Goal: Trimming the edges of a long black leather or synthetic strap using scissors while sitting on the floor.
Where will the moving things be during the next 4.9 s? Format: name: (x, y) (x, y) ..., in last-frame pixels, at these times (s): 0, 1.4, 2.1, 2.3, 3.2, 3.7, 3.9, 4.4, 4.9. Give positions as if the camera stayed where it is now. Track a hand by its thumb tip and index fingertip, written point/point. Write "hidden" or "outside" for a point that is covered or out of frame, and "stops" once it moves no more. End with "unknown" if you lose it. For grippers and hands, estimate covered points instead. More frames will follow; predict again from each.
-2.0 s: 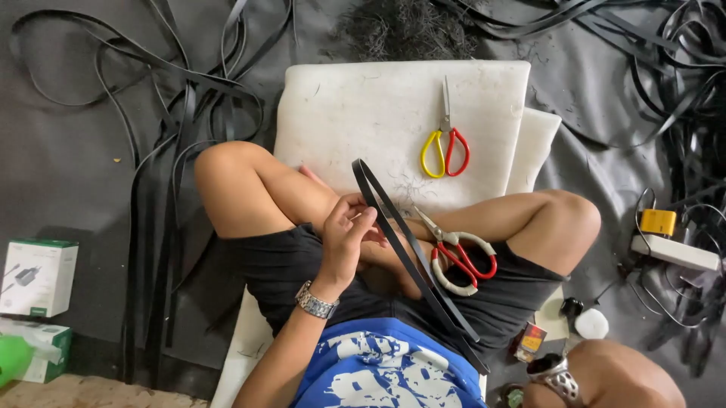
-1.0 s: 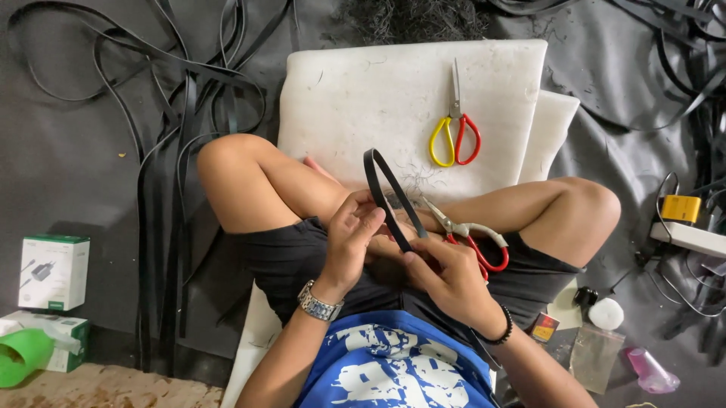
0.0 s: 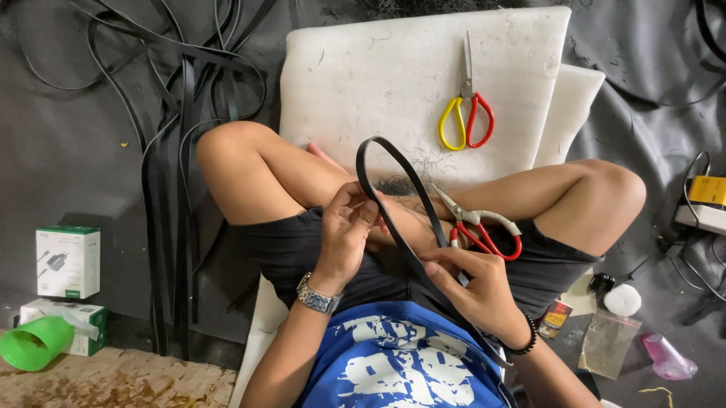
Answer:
long black strap: (381, 211) (371, 217) (389, 221) (391, 222) (398, 236) (397, 240) (400, 236) (403, 240) (404, 240)
scissors with red handles wrapped in white: (472, 224) (472, 224) (472, 224) (466, 222) (440, 261) (430, 269) stops
left hand: (374, 200)/(376, 192) (356, 185)/(360, 168) (380, 208)/(368, 172) (375, 205)/(359, 168) (383, 216)/(359, 179) (385, 217)/(355, 184) (395, 223)/(365, 191) (397, 230)/(368, 193) (398, 237)/(374, 199)
right hand: (429, 265)/(422, 260) (420, 298)/(420, 294) (443, 244)/(443, 236) (462, 244)/(472, 217) (424, 259)/(427, 238) (412, 271)/(424, 244) (415, 266)/(424, 248) (422, 260)/(431, 249) (423, 262)/(432, 255)

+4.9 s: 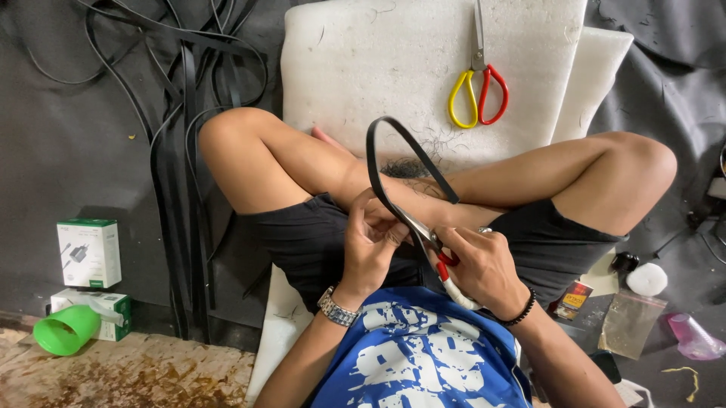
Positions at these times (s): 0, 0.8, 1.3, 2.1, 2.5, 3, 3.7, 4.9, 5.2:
long black strap: (410, 229) (408, 238) (408, 234) (415, 237) (416, 240) (418, 246) (411, 241) stops
scissors with red handles wrapped in white: (439, 254) (461, 255) (435, 257) (436, 256) (436, 255) (453, 251) (443, 268) (448, 233) (453, 219)
left hand: (403, 225)/(378, 187) (352, 186)/(336, 156) (384, 205)/(367, 179) (396, 215)/(379, 184) (400, 220)/(383, 189) (401, 222)/(386, 194) (386, 189)/(388, 181) (389, 194)/(386, 198) (393, 197)/(391, 198)
right hand: (429, 252)/(438, 244) (431, 259)/(442, 268) (419, 258)/(441, 258) (424, 253)/(442, 253) (426, 252)/(438, 248) (431, 250)/(444, 254) (422, 266)/(424, 262) (420, 224)/(417, 223) (429, 206)/(423, 216)

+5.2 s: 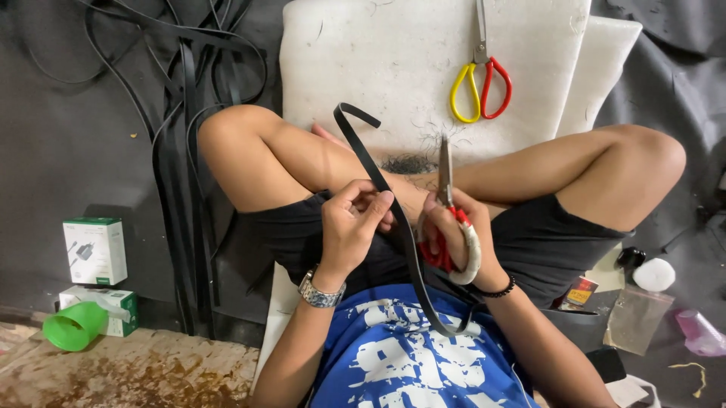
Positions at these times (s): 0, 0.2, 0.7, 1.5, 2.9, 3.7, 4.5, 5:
long black strap: (408, 244) (405, 243) (406, 243) (417, 248) (416, 250) (422, 250) (400, 226) (419, 257)
scissors with red handles wrapped in white: (453, 215) (460, 220) (447, 223) (439, 252) (438, 251) (443, 249) (436, 260) (432, 249)
left hand: (392, 194)/(390, 195) (388, 192)/(387, 192) (393, 197)/(394, 191) (391, 207)/(371, 173) (392, 213)/(372, 177) (403, 221)/(386, 181) (377, 193)/(370, 179) (389, 202)/(376, 184)
right hand: (429, 203)/(423, 213) (438, 206)/(430, 214) (424, 214)/(420, 223) (423, 248)/(435, 242) (427, 247)/(440, 246) (429, 244)/(449, 247) (415, 253)/(422, 251) (417, 246)/(429, 237)

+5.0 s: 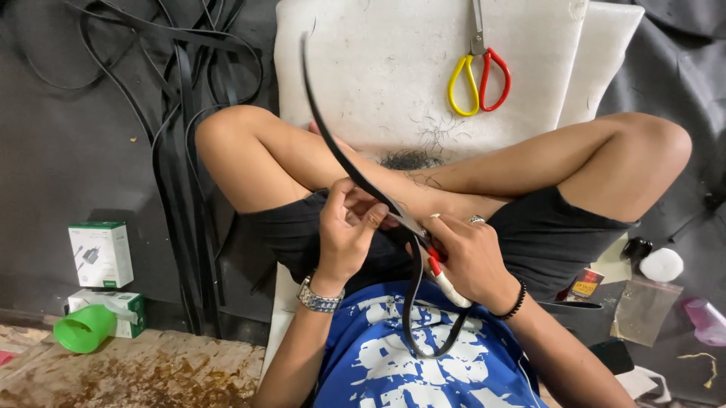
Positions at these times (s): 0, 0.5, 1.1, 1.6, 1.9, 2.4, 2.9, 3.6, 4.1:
long black strap: (417, 258) (420, 258) (421, 259) (423, 259) (423, 259) (411, 239) (425, 267) (433, 272) (433, 272)
scissors with red handles wrapped in white: (431, 250) (435, 248) (434, 249) (434, 247) (450, 243) (445, 251) (437, 249) stops
left hand: (386, 204)/(373, 186) (388, 207)/(374, 186) (394, 211)/(381, 191) (403, 218)/(392, 202) (402, 218)/(388, 191) (368, 190)/(358, 165) (382, 199)/(366, 180) (401, 210)/(387, 187) (405, 217)/(392, 193)
right hand: (416, 247)/(428, 238) (423, 246)/(443, 246) (422, 244)/(441, 245) (425, 244)/(443, 245) (420, 236)/(439, 248) (416, 243)/(429, 255) (421, 244)/(431, 238) (431, 241)/(436, 231) (428, 241)/(440, 237)

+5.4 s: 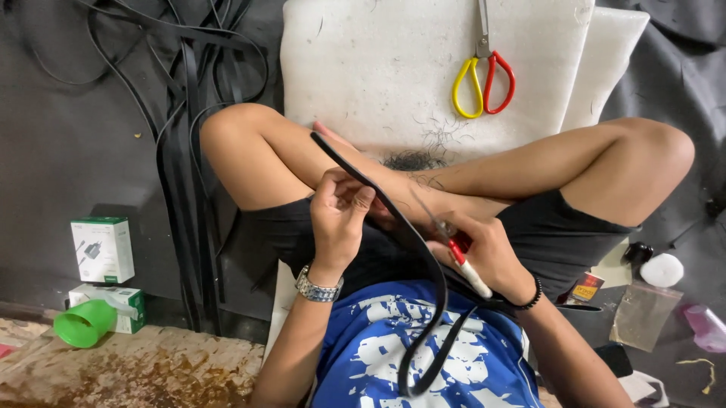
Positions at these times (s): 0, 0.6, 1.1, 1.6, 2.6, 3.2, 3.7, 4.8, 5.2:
long black strap: (438, 278) (449, 290) (449, 294) (457, 307) (463, 315) (456, 319) (451, 328) (400, 294) (389, 299)
scissors with red handles wrapped in white: (454, 245) (445, 251) (443, 249) (444, 245) (452, 247) (446, 248) (443, 244) (470, 226) (468, 200)
left hand: (371, 186)/(362, 175) (386, 193)/(379, 188) (392, 198)/(384, 192) (406, 209)/(400, 200) (391, 194)/(393, 189) (389, 194)/(391, 193) (393, 200)/(394, 201) (394, 206)/(394, 206) (382, 193)/(381, 181)
right hand: (429, 244)/(434, 225) (432, 251)/(442, 245) (432, 244)/(447, 242) (432, 241)/(444, 236) (420, 240)/(439, 245) (428, 244)/(442, 237) (430, 237)/(443, 235) (441, 213)/(443, 216) (462, 211)/(478, 188)

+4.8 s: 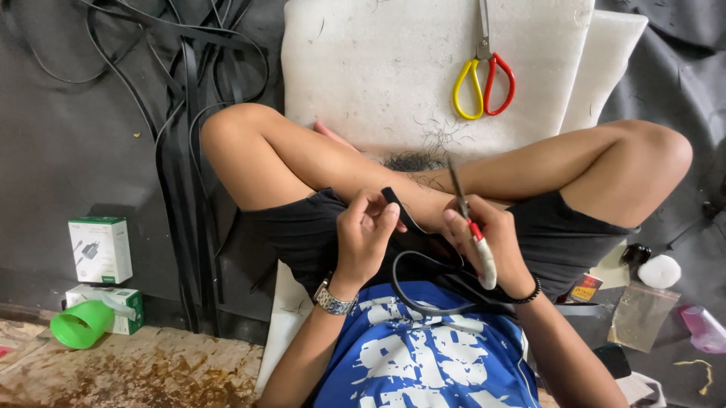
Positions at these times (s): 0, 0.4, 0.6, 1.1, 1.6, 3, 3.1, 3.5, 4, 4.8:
long black strap: (402, 295) (391, 300) (391, 299) (389, 215) (382, 217) (428, 207) (432, 189) (471, 151) (518, 200) (424, 180)
scissors with red handles wrapped in white: (472, 227) (469, 201) (467, 199) (472, 204) stops
left hand: (396, 207)/(396, 207) (384, 193)/(383, 181) (381, 188)/(386, 177) (257, 152)/(271, 152) (116, 153)/(133, 141) (396, 212)/(402, 239) (373, 213)/(372, 238) (282, 201)/(284, 225) (432, 224)/(426, 248) (162, 184)/(144, 172)
right hand: (443, 214)/(445, 217) (463, 212)/(479, 189) (466, 201)/(478, 190) (417, 226)/(422, 255) (448, 244)/(438, 235) (596, 98)/(583, 97) (674, 72)/(658, 71) outside (477, 225)/(462, 205) outside

